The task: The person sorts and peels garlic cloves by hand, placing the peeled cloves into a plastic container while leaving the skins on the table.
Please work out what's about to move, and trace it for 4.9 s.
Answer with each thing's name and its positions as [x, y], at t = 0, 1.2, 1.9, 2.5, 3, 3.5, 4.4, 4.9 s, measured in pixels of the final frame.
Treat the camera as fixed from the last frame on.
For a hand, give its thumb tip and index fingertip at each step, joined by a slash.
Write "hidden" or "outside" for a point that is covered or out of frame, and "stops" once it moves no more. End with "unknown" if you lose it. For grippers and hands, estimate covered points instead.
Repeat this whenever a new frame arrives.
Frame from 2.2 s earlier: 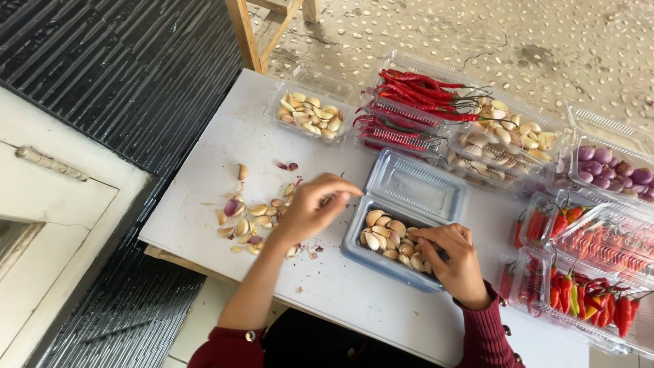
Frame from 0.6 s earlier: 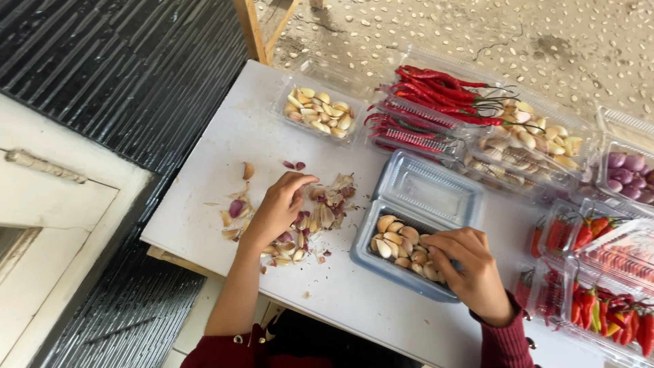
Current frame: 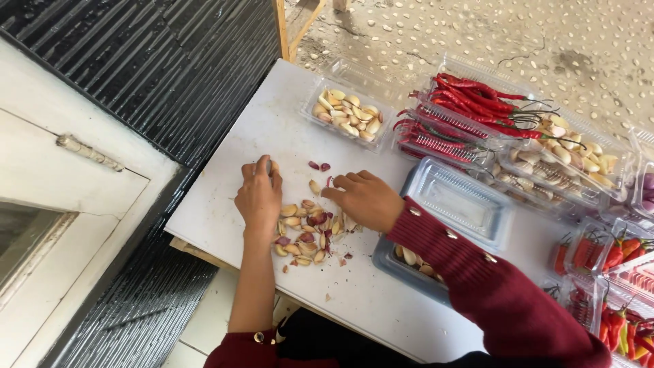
orange-tan garlic clove: [273, 167] [286, 165] [291, 166] [292, 165] [306, 178] [451, 238] [436, 236] [435, 237]
pale garlic clove: hidden hidden hidden hidden hidden [472, 252] [475, 252] [453, 244]
left hand: [276, 176]/[268, 162] [286, 169]/[288, 168] [290, 170]/[292, 169] [290, 170]/[292, 165] [299, 182]/[314, 168] [455, 243]/[462, 231] [440, 243]/[449, 232] [440, 243]/[448, 232]
right hand: [344, 200]/[327, 193] [340, 188]/[338, 179] [348, 183]/[347, 183] [355, 193]/[357, 186] [390, 200]/[396, 197] [467, 256]/[463, 242] [472, 260]/[471, 241] [455, 250]/[456, 232]

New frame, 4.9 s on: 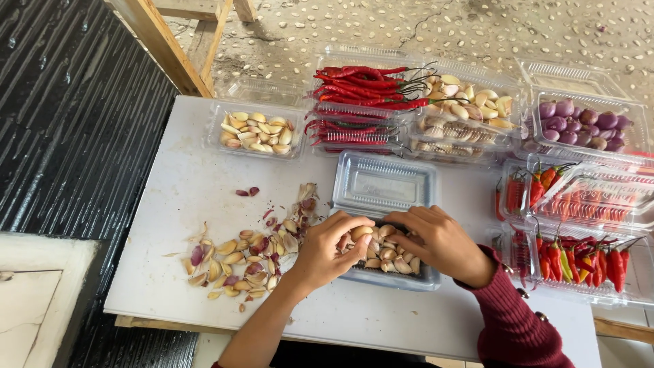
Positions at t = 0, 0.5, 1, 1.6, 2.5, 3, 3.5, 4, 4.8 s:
left hand: [367, 237]/[373, 224] [367, 238]/[371, 226] [369, 237]/[372, 226] [371, 243]/[372, 225] [336, 244]/[359, 229] [333, 229]/[348, 208] [345, 224]/[355, 210] [346, 227]/[353, 217] [341, 247]/[365, 236]
right hand: [391, 236]/[386, 219] [416, 233]/[404, 218] [412, 238]/[407, 231] [414, 245]/[406, 238] [372, 263]/[358, 252] [374, 264]/[360, 260] [369, 251]/[362, 237] [370, 241]/[361, 233] [425, 235]/[427, 211]

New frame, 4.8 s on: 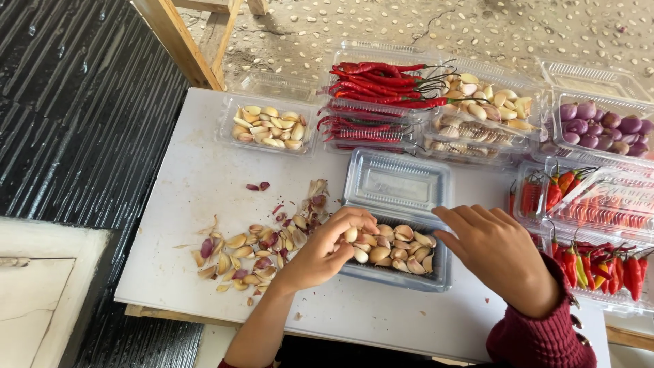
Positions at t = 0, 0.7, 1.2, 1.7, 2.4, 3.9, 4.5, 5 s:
left hand: [352, 245]/[377, 234] [370, 244]/[383, 229] [368, 246]/[377, 235] [365, 244]/[380, 240] [366, 242]/[379, 239] [376, 263]/[382, 260] [372, 259]/[374, 259] [347, 218]/[359, 194]
right hand: [436, 236]/[439, 211] [384, 252]/[384, 233] [384, 264]/[377, 241] [382, 273]/[377, 266] [382, 272]/[375, 265] [424, 246]/[424, 239] [421, 234]/[417, 229] [440, 211]/[439, 190]

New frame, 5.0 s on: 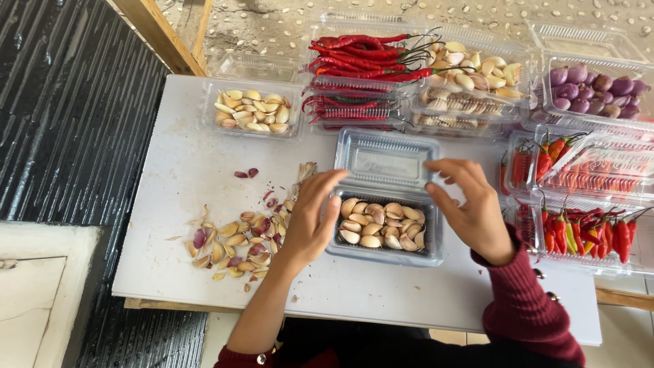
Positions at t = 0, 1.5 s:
left hand: [335, 200]/[347, 175] [338, 196]/[338, 164]
right hand: [429, 187]/[428, 166] [437, 193]/[444, 171]

